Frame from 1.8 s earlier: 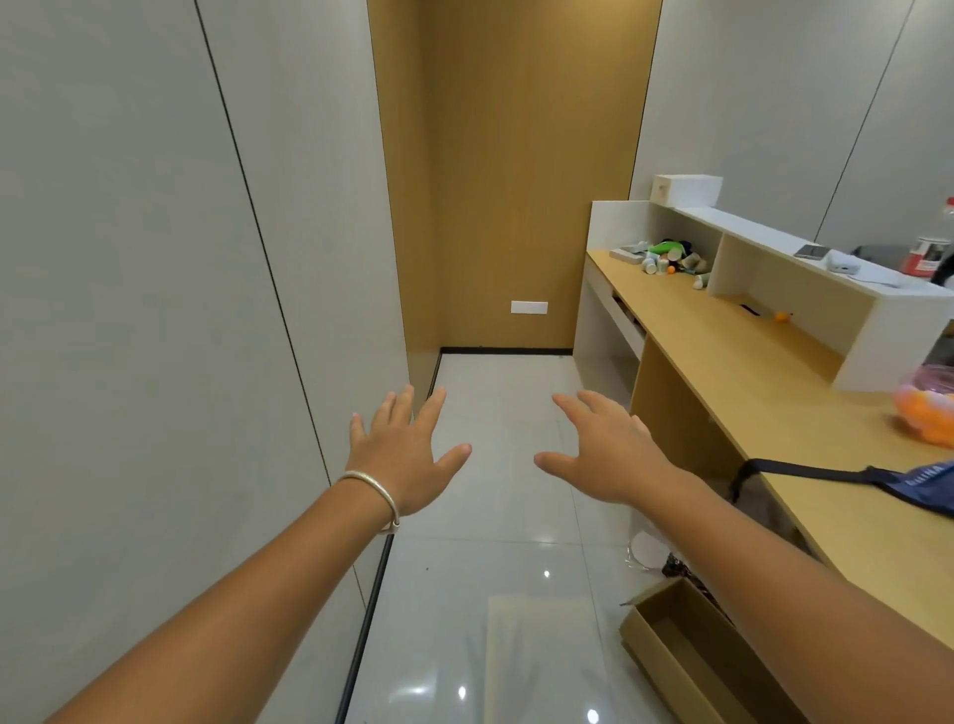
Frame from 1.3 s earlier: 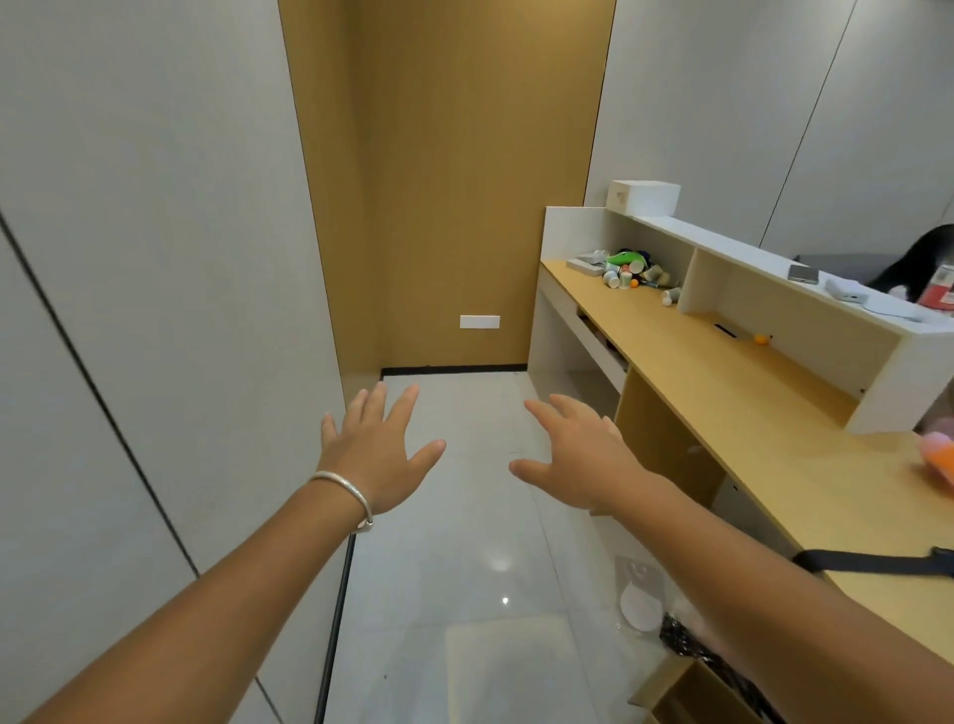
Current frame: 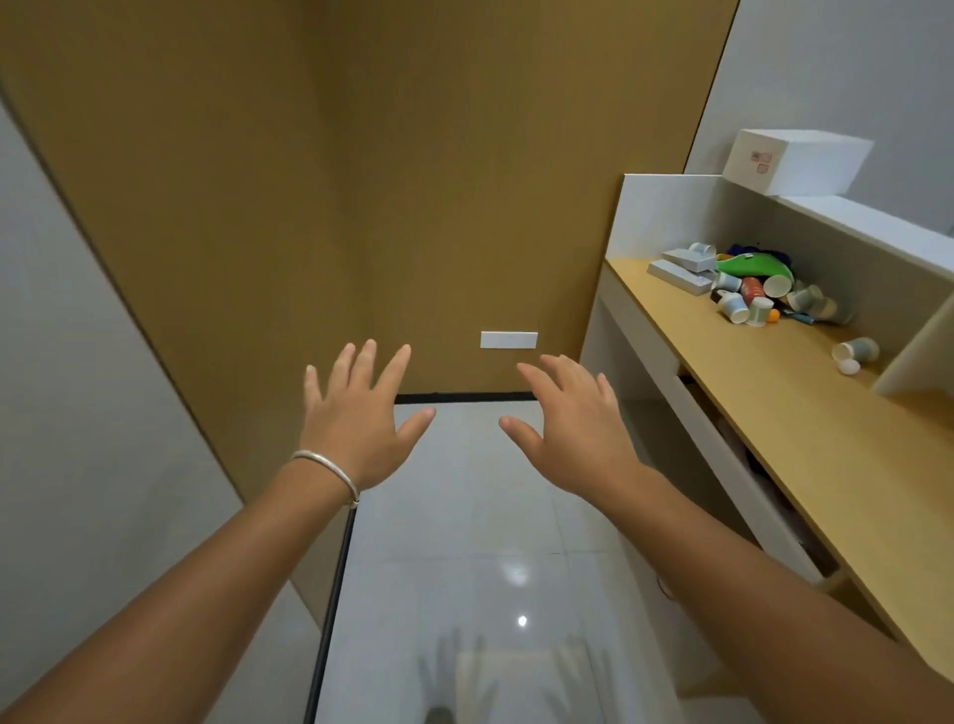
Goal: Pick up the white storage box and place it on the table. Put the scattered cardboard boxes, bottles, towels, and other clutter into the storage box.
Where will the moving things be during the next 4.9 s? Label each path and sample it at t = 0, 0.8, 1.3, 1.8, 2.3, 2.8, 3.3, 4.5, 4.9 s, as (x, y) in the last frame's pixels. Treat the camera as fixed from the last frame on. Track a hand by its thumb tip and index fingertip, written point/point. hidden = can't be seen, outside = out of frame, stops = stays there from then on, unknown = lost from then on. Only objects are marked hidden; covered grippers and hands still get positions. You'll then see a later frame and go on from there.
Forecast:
white storage box: (797, 161) (797, 161) (797, 161) (797, 161) (797, 161) (792, 167) (758, 171) (701, 319) (697, 323)
left hand: (429, 403)/(404, 341) (463, 232)/(447, 200) (557, 196)/(550, 172) (638, 175)/(642, 157) (700, 162)/(708, 140) (748, 155)/(762, 132) (719, 158)/(717, 151) (665, 259)/(674, 252) (671, 247)/(689, 242)
right hand: (501, 414)/(520, 362) (492, 245)/(503, 222) (581, 209)/(595, 194) (667, 187)/(688, 176) (731, 164)/(757, 148) (769, 153)/(787, 144) (736, 161)/(747, 161) (642, 258)/(649, 264) (673, 242)/(692, 245)

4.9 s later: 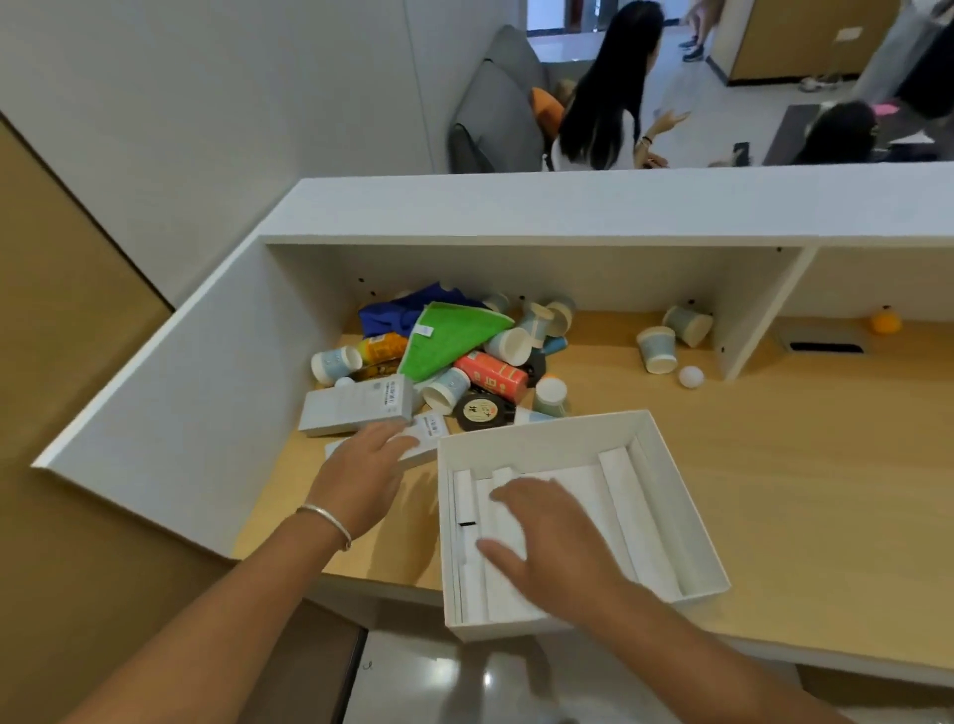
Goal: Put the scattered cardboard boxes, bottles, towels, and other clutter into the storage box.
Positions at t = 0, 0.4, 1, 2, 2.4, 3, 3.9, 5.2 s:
flat white cardboard box: (356, 405) (356, 405) (368, 410) (345, 385) (486, 403) (572, 567) stops
flat white cardboard box: (402, 439) (402, 439) (391, 452) (421, 413) (579, 422) (605, 486) stops
white cardboard box with open flap: hidden hidden (399, 391) (399, 391) (399, 391) (399, 391) (415, 402) (425, 371)
blue and white paper cup: (444, 390) (444, 390) (444, 390) (444, 390) (444, 390) (444, 390) (443, 397) (532, 397)
left hand: (397, 485)/(414, 448) (344, 451)/(328, 398) (364, 423)/(362, 378) (338, 403)/(303, 369) (489, 435)/(460, 373) (515, 457)/(491, 399) (400, 410)/(384, 370) (392, 405)/(364, 372)
right hand: (472, 541)/(483, 486) (425, 438)/(434, 385) (411, 439)/(414, 369) (454, 401)/(438, 364) (622, 435)/(590, 373) (597, 436)/(574, 369) (432, 404)/(430, 364) (528, 375)/(517, 366)

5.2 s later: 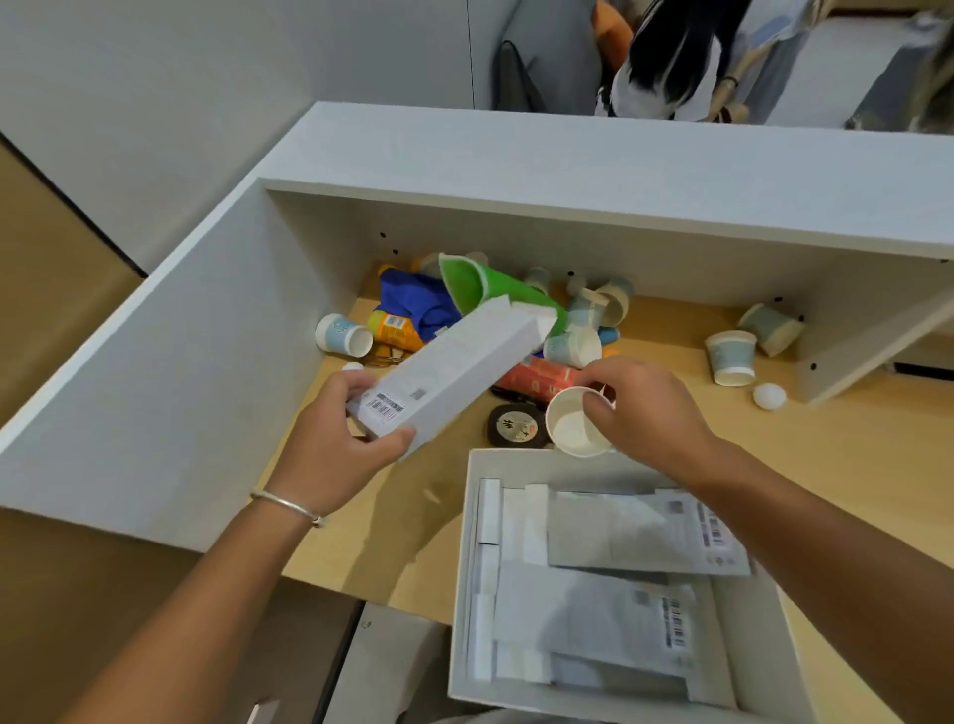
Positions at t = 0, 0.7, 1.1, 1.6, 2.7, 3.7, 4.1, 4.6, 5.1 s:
white cardboard box with open flap: (452, 370) (585, 564) (597, 591) stops
blue and white paper cup: (581, 419) (581, 650) (581, 650) (581, 650) (581, 650) hidden hidden hidden hidden
green towel: (492, 287) (492, 287) (492, 287) (489, 333) (594, 494) (540, 615) stops
red cylindrical can: (537, 378) (537, 378) (537, 378) (533, 376) (614, 413) (602, 539) stops
blue and white paper cup: (343, 336) (343, 336) (343, 336) (343, 336) (343, 336) (343, 336) (343, 336) (349, 346) (386, 360)
orange and yellow bottle: (396, 330) (396, 330) (396, 330) (396, 330) (396, 330) (396, 330) (396, 330) (421, 335) (468, 375)
left hand: (411, 430)/(378, 379) (523, 671)/(543, 538) (523, 466)/(515, 408) (473, 375)/(452, 320) (520, 537)/(551, 484) (421, 424)/(403, 371) (369, 359)/(362, 322) (347, 365)/(350, 329) (380, 384)/(379, 342)
right hand: (584, 398)/(570, 385) (691, 459)/(686, 441) (622, 405)/(619, 381) (530, 378)/(536, 338) (637, 460)/(616, 385) (507, 418)/(504, 355) (451, 372)/(452, 321) (457, 361)/(464, 334) (514, 395)/(517, 369)

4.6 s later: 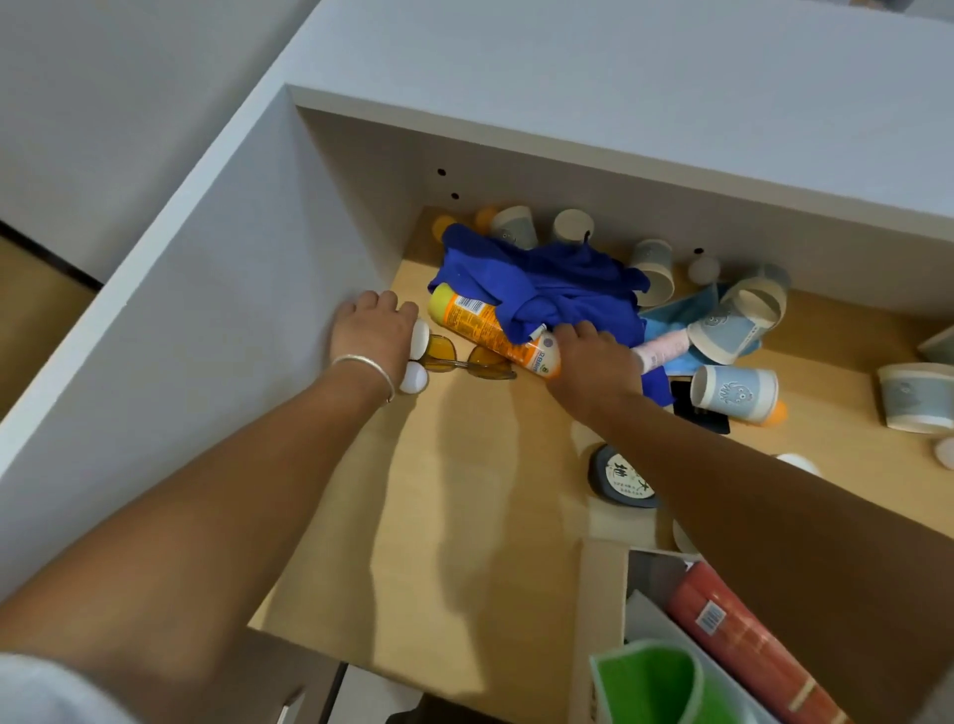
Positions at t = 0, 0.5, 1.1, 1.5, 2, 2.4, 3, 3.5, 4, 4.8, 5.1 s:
blue and white paper cup: (400, 337) (478, 393) (780, 716) outside (768, 692) stops
orange and yellow bottle: (499, 331) (581, 411) (895, 645) (825, 635) (809, 623) stops
white ping-pong ball: (411, 378) (411, 378) (411, 378) (411, 378) (455, 417) (490, 449) (441, 477) (510, 517) outside outside outside
yellow-tinted sunglasses: (465, 360) (465, 360) (465, 360) (465, 360) (465, 360) (465, 360) (462, 372) (561, 408) (933, 707) outside outside
left hand: (400, 368)/(402, 317) (479, 444)/(479, 381) outside outside (582, 549)/(566, 477) (493, 474)/(508, 418) (435, 499)/(448, 468) (527, 566)/(529, 502) outside (743, 628)/(723, 539) (646, 491)/(656, 418)
right hand: (551, 374)/(561, 335) (660, 458)/(661, 416) outside outside (747, 554)/(739, 456) (538, 427)/(530, 360) (456, 395)/(473, 381) (603, 434)/(601, 436) outside outside (814, 507)/(816, 410)

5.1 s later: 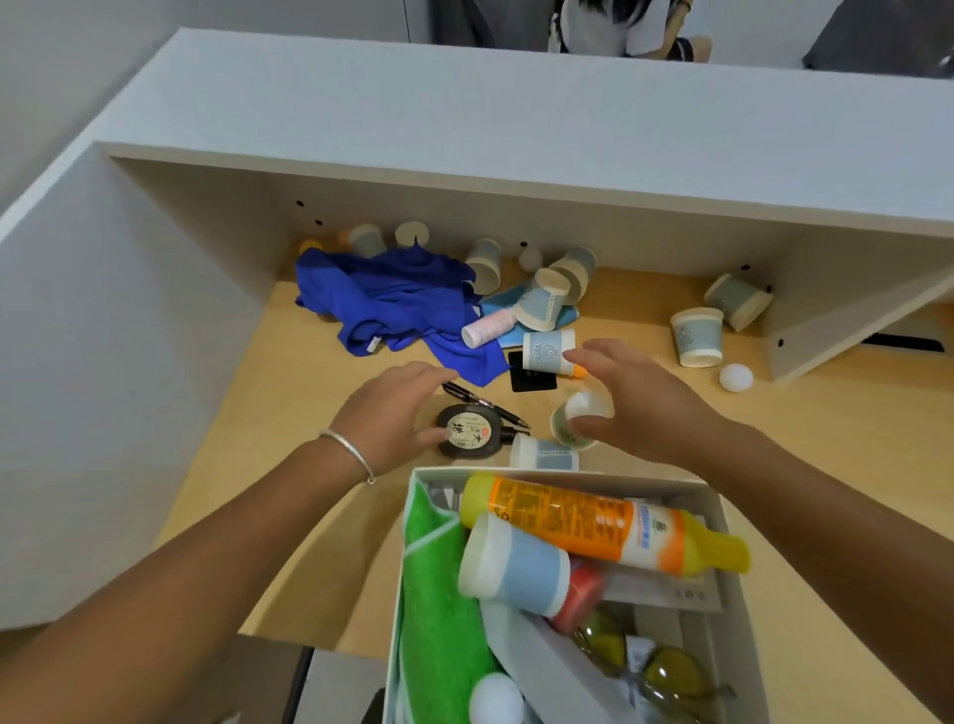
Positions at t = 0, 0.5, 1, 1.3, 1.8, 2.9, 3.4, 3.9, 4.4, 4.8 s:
round black ink bottle: (470, 430) (474, 432) (436, 411) (406, 437) (556, 604) (665, 638) stops
green and white paper cup: (578, 418) (574, 427) (600, 416) (657, 468) (704, 615) (710, 717) stops
black pen: (484, 405) (484, 405) (484, 405) (484, 405) (484, 405) (484, 405) (491, 410) (464, 402) (458, 456) (549, 649)
blue and white paper cup: (544, 455) (544, 455) (544, 455) (544, 455) (544, 455) (544, 455) (533, 438) (571, 412) (678, 506) (670, 574)
left hand: (448, 432)/(453, 372) (465, 458)/(487, 398) (437, 451)/(433, 375) (420, 495)/(398, 398) (587, 715)/(600, 578) (465, 400)/(470, 372) (463, 402)/(472, 396) (432, 411)/(428, 406) (438, 506)/(439, 493) (530, 712)/(534, 691)
right hand: (568, 421)/(563, 346) (583, 445)/(554, 396) (610, 442)/(593, 380) (676, 521)/(652, 432) (771, 717)/(712, 584) (539, 438)/(528, 385) (530, 467)/(520, 406) (563, 448)/(557, 366) (652, 556)/(646, 414) (655, 620)/(625, 490)

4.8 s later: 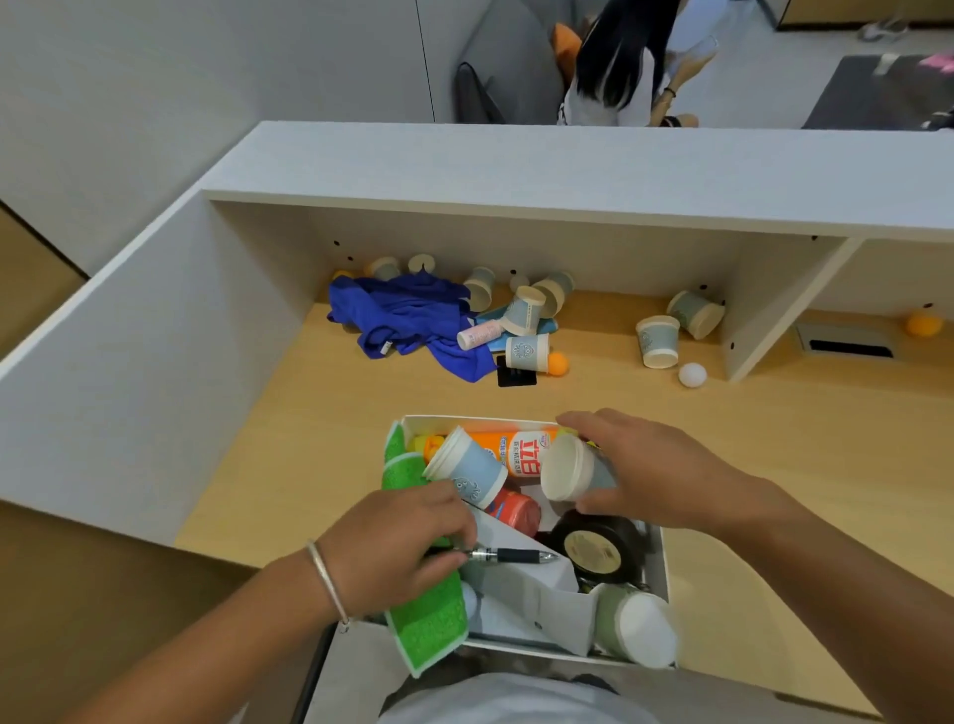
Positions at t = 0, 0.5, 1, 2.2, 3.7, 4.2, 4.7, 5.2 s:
black pen: (499, 555) (520, 599) (505, 618) (505, 618) (505, 618) (505, 618) (505, 618) hidden
blue and white paper cup: (577, 467) (586, 466) (608, 485) (608, 485) (608, 485) (608, 485) hidden hidden
dark blue cloth: (408, 313) (408, 313) (408, 313) (403, 315) (395, 309) (478, 438) (483, 496) (477, 472)
left hand: (464, 557)/(469, 546) (461, 571)/(487, 563) (451, 489)/(459, 468) (391, 315)/(374, 293) (325, 292)/(336, 268) (435, 391)/(454, 348) (474, 492)/(492, 438) (405, 341)/(397, 298)
right hand: (568, 506)/(549, 412) (572, 476)/(552, 388) (561, 434)/(548, 371) (420, 341)/(418, 308) (539, 304)/(515, 300) (606, 410)/(572, 389) (524, 530)/(509, 436) (498, 346)/(506, 304)

